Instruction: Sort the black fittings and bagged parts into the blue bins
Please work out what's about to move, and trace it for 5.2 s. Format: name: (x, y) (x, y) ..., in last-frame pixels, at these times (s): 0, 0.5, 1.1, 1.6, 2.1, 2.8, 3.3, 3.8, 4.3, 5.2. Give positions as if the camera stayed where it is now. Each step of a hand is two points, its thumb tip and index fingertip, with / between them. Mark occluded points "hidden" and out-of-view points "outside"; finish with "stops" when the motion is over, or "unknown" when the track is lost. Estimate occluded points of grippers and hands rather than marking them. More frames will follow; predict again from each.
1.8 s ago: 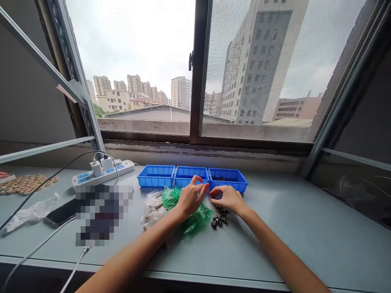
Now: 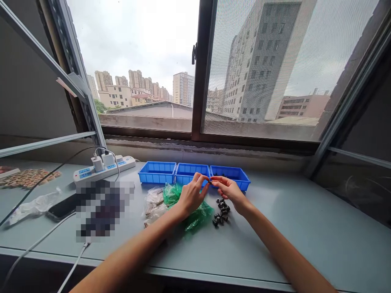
small black fitting: (210, 181) (209, 181) (216, 179) (216, 176) (216, 176) (223, 174) (225, 173) hidden hidden hidden
left hand: (207, 185)/(208, 181) (207, 183)/(208, 182) (210, 189)/(209, 187) (209, 191)/(208, 191) (208, 190)/(209, 192) (209, 190)/(209, 191) (209, 190)/(209, 191) (210, 186)/(209, 188) (209, 188)/(210, 189) (209, 188)/(208, 192)
right hand: (211, 183)/(209, 180) (210, 183)/(208, 180) (214, 177)/(213, 178) (217, 176)/(216, 175) (217, 175)/(216, 175) (222, 173)/(221, 173) (224, 172)/(223, 172) (214, 194)/(214, 195) (214, 194)/(215, 197) (213, 195)/(213, 195)

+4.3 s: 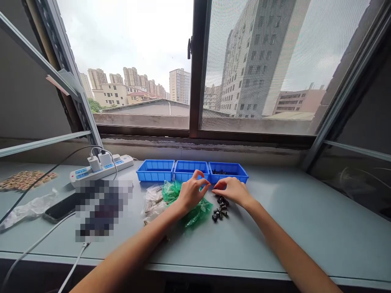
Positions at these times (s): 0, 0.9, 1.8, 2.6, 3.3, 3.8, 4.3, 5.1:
small black fitting: hidden (213, 191) (212, 173) (209, 177) (207, 176) (208, 176) (207, 176) (216, 171)
left hand: (208, 185)/(209, 186) (208, 185)/(207, 189) (212, 183)/(207, 184) (209, 180)/(206, 182) (205, 181)/(206, 179) (204, 180)/(206, 178) (206, 181)/(206, 179) (210, 187)/(208, 189)
right hand: (213, 190)/(214, 193) (212, 191)/(211, 191) (212, 172)/(211, 170) (211, 172)/(210, 172) (207, 175)/(209, 174) (206, 176)/(208, 175) (207, 175)/(205, 176) (216, 173)/(215, 172)

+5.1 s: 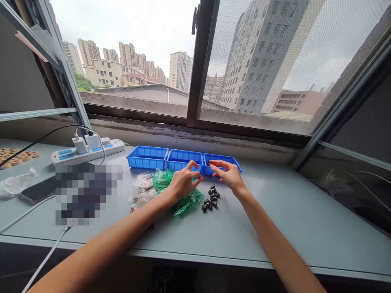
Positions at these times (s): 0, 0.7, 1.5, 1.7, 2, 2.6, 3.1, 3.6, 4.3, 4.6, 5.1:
small black fitting: hidden (209, 187) (201, 169) (202, 169) (202, 169) (201, 168) (200, 168) (215, 162) hidden hidden hidden
left hand: (201, 179)/(199, 181) (201, 176)/(198, 181) (202, 174)/(199, 172) (201, 174)/(200, 171) (201, 174)/(200, 171) (198, 171)/(200, 170) (198, 170)/(199, 171) (200, 171)/(201, 172) (199, 173)/(199, 173) stops
right hand: (209, 165)/(207, 164) (211, 192)/(206, 189) (202, 169)/(199, 171) (203, 168)/(201, 168) (203, 171)/(201, 169) (201, 171)/(199, 168) (200, 170)/(198, 169) (214, 161)/(213, 162) (205, 186)/(210, 188) (208, 189)/(209, 188) (207, 186)/(205, 183)

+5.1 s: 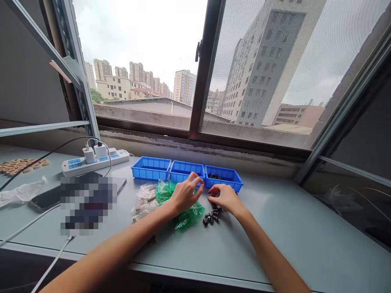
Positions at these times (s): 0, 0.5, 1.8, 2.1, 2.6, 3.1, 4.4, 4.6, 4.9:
small black fitting: hidden (208, 200) (207, 179) (205, 180) stops
right hand: (210, 198)/(208, 195) (205, 199)/(209, 200) (205, 179)/(204, 180) (204, 180)/(203, 180) (201, 184)/(201, 182) (203, 182)/(202, 182) (204, 181)/(203, 179) stops

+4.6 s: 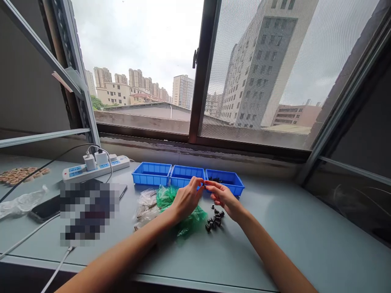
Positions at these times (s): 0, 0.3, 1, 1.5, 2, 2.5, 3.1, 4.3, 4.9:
small black fitting: (203, 184) (206, 184) (208, 185) (216, 180) (224, 177) (229, 213) hidden hidden hidden
small black fitting: hidden hidden hidden hidden hidden hidden hidden (217, 206) (207, 190)
left hand: (201, 187)/(202, 185) (204, 189)/(204, 187) (205, 191)/(205, 184) (203, 191)/(204, 180) (203, 190)/(204, 181) (203, 190)/(205, 182) (203, 192)/(205, 188) (203, 194)/(205, 191) (207, 195)/(205, 192)
right hand: (205, 187)/(203, 183) (205, 187)/(204, 182) (208, 186)/(207, 185) (215, 176)/(215, 181) (222, 174)/(224, 176) (219, 178)/(222, 180) (226, 229)/(223, 215) (216, 208)/(215, 201) (205, 188)/(206, 184)

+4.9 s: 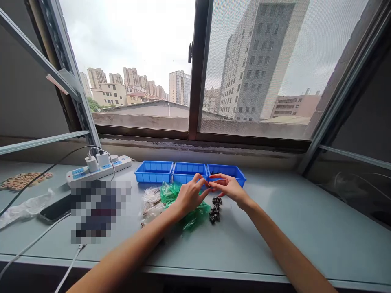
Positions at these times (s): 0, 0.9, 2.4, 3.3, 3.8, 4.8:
small black fitting: hidden hidden (214, 198) (209, 184) (211, 179) (206, 179)
left hand: (209, 189)/(207, 186) (206, 184)/(206, 182) (207, 189)/(210, 190) (208, 190)/(208, 192) (211, 194)/(204, 196) (205, 181)/(206, 182)
right hand: (207, 183)/(207, 178) (208, 183)/(204, 181) (215, 198)/(211, 197) (207, 185)/(207, 183) (210, 178)/(209, 179) (204, 185)/(204, 178)

